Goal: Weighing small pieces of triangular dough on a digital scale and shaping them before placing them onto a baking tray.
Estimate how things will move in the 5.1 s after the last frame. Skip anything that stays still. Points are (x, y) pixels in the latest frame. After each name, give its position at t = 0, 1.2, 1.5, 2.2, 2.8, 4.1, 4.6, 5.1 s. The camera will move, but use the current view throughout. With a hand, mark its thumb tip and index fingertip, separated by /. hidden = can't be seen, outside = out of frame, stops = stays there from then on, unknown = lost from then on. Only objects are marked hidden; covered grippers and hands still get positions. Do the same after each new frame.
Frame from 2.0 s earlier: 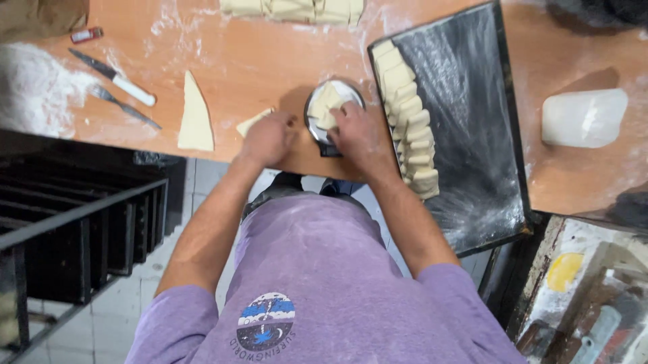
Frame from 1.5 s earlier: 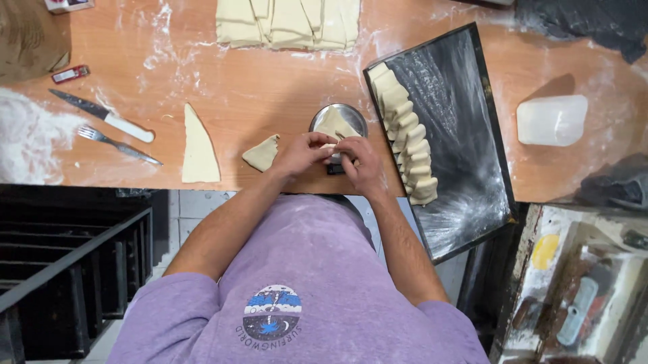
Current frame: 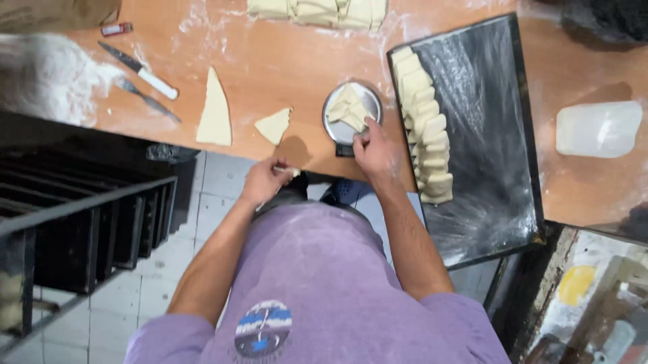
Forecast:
triangular dough piece: (347, 108) (345, 101) (356, 108) (365, 125) (366, 129) (428, 175) (434, 203) (434, 203)
triangular dough piece: (214, 114) (214, 114) (214, 114) (214, 114) (214, 114) (214, 114) (206, 100) (250, 134)
dough scrap: (273, 125) (273, 125) (273, 125) (273, 125) (273, 125) (273, 125) (257, 122) hidden
left hand: (290, 168)/(286, 162) (323, 134)/(317, 129) (330, 101)/(335, 97) (343, 117)/(360, 91) (357, 105)/(352, 94) (305, 151)/(301, 135) (195, 119)/(193, 102) (234, 104)/(238, 119)
right hand: (357, 137)/(369, 116) (362, 116)/(371, 101) (377, 128)/(383, 119) (381, 145)/(388, 141) (400, 153)/(405, 149) (430, 177)/(445, 178) (208, 130)/(216, 107) (232, 132)/(238, 135)

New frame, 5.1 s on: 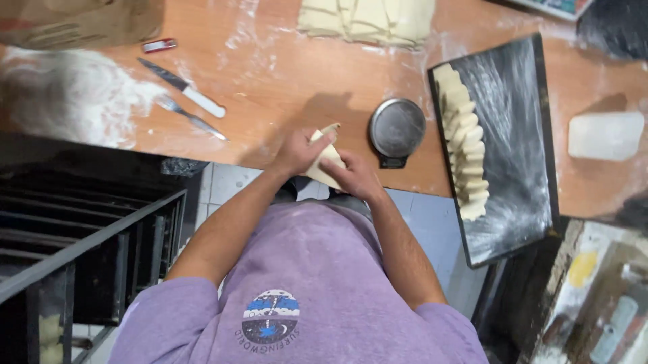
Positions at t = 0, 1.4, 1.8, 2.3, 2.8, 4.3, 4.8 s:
triangular dough piece: (324, 160) (405, 125) (405, 125) (405, 125) (405, 125) (411, 127) (407, 119)
dough scrap: hidden (340, 150) (344, 173) (354, 192) (379, 207) (332, 148) (325, 141)
left hand: (331, 137)/(325, 149) (369, 154)/(363, 144) (350, 171)/(358, 167) (375, 202)/(373, 200) (416, 219)/(416, 211) (352, 146)/(342, 132) (386, 112)/(390, 107)
right hand: (324, 163)/(321, 164) (371, 168)/(372, 146) (365, 191)/(366, 173) (385, 199)/(385, 189) (444, 150)/(446, 139) (445, 136)/(448, 122) (382, 140)/(381, 129)

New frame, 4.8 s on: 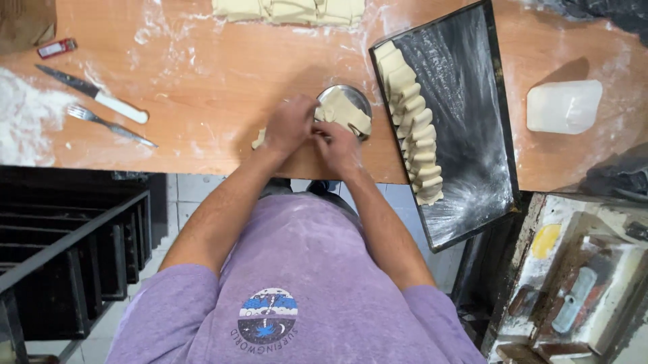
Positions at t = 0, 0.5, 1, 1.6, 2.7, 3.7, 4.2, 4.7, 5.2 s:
triangular dough piece: (343, 111) (353, 113) (362, 126) (427, 193) hidden hidden (438, 204) stops
triangular dough piece: hidden hidden hidden hidden hidden outside (256, 64) (308, 117) (367, 139)
triangular dough piece: hidden hidden hidden hidden hidden (294, 26) (282, 53) (272, 74) (272, 74)
left hand: (312, 110)/(316, 103) (338, 117)/(342, 105) (353, 102)/(356, 86) (449, 181)/(446, 185) (337, 115)/(336, 103) (245, 17)/outside (240, 51)/(225, 52) (305, 87)/(303, 81) (346, 101)/(333, 104)
right hand: (313, 139)/(312, 127) (361, 134)/(374, 124) (396, 153)/(397, 149) (449, 205)/(453, 196) (387, 85)/(389, 74) outside (257, 43)/(261, 31) (305, 131)/(298, 122) (412, 167)/(412, 172)

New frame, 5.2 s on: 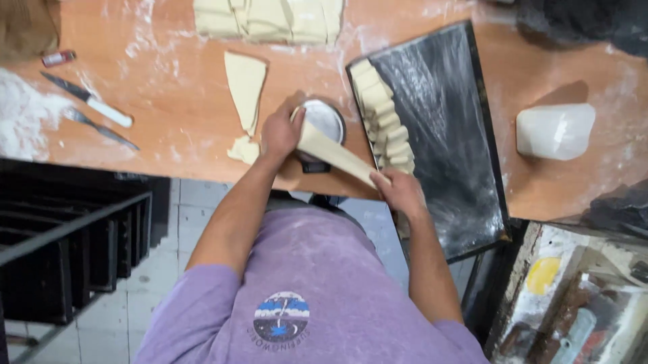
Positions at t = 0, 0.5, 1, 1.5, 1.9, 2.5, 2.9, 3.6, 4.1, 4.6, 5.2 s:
triangular dough piece: (330, 150) (314, 137) (314, 137) (309, 135) (329, 139) (410, 220) (420, 240) (416, 234) stops
triangular dough piece: (245, 84) (245, 84) (245, 84) (245, 84) (245, 84) (245, 84) (245, 84) (245, 84) (238, 76) (212, 34) (219, 145)
left hand: (304, 111)/(294, 113) (261, 163)/(255, 157) (250, 168)/(250, 157) (275, 142)/(282, 133) (301, 133)/(293, 123) (416, 217)/(416, 220) (428, 242)/(437, 229) (250, 169)/(250, 160) (194, 133)/(196, 129) (163, 10)/(200, 13) (170, 100)/(206, 120)
right hand: (370, 180)/(374, 186) (347, 171)/(356, 171) (352, 185)/(358, 186) (333, 146)/(348, 133) (358, 161)/(364, 160) (413, 228)/(420, 218) (438, 258)/(442, 252) (279, 116)/(278, 104) (221, 106)/(221, 103) (186, 85)/(187, 78) (212, 158)/(210, 147)

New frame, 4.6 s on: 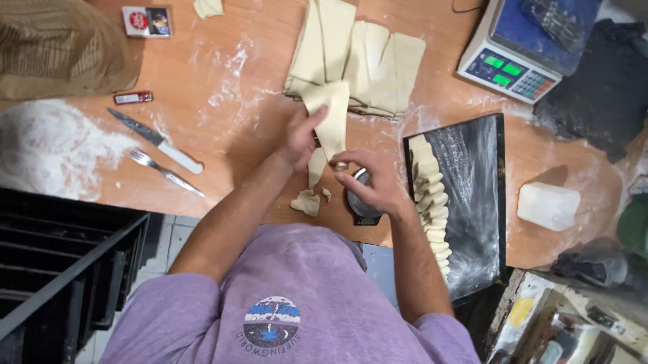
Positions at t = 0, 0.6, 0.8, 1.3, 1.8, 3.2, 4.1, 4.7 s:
triangular dough piece: (330, 113) (333, 214) (339, 245) (389, 237) (382, 196) (379, 193) (373, 193) (373, 193)
left hand: (316, 103)/(338, 104) (339, 196)/(355, 209) (358, 228)/(355, 242) (409, 219)/(399, 210) (387, 203)/(378, 182) (387, 223)/(392, 213) (371, 265)/(380, 251) (324, 224)/(328, 216)
right hand: (338, 177)/(335, 167) (360, 244)/(345, 228) (357, 253)/(347, 249) (426, 274)/(414, 272) (423, 227)/(411, 226) (395, 218)/(403, 210) (369, 249)/(365, 244) (355, 269)/(356, 261)

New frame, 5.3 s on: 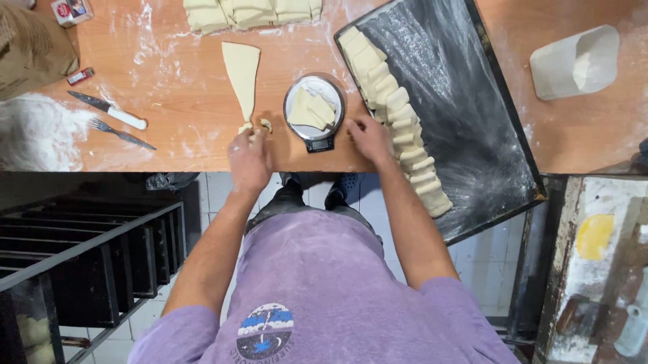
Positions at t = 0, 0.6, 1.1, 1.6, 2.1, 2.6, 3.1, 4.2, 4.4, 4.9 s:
triangular dough piece: (311, 108) (338, 121) (381, 159) (450, 214) (433, 202) (430, 179) (439, 205) stops
triangular dough piece: (241, 73) (241, 73) (241, 73) (241, 73) (241, 73) (241, 73) (232, 76) (300, 107) (317, 105) (302, 102)
left hand: (265, 150)/(260, 128) (294, 113)/(296, 105) (365, 159)/(375, 138) (471, 207)/(473, 206) (440, 202)/(457, 184) (241, 143)/(241, 132) (172, 112)/(159, 87) (258, 57)/(256, 65) (298, 79)/(289, 78) (243, 131)/(236, 115)
right hand: (347, 121)/(353, 126) (374, 135)/(381, 127) (422, 179)/(424, 173) (489, 236)/(495, 220) (445, 221)/(469, 208) (399, 170)/(420, 158) (219, 65)/(222, 52) (344, 142)/(349, 151) (338, 125)/(340, 131) (338, 155)/(349, 159)

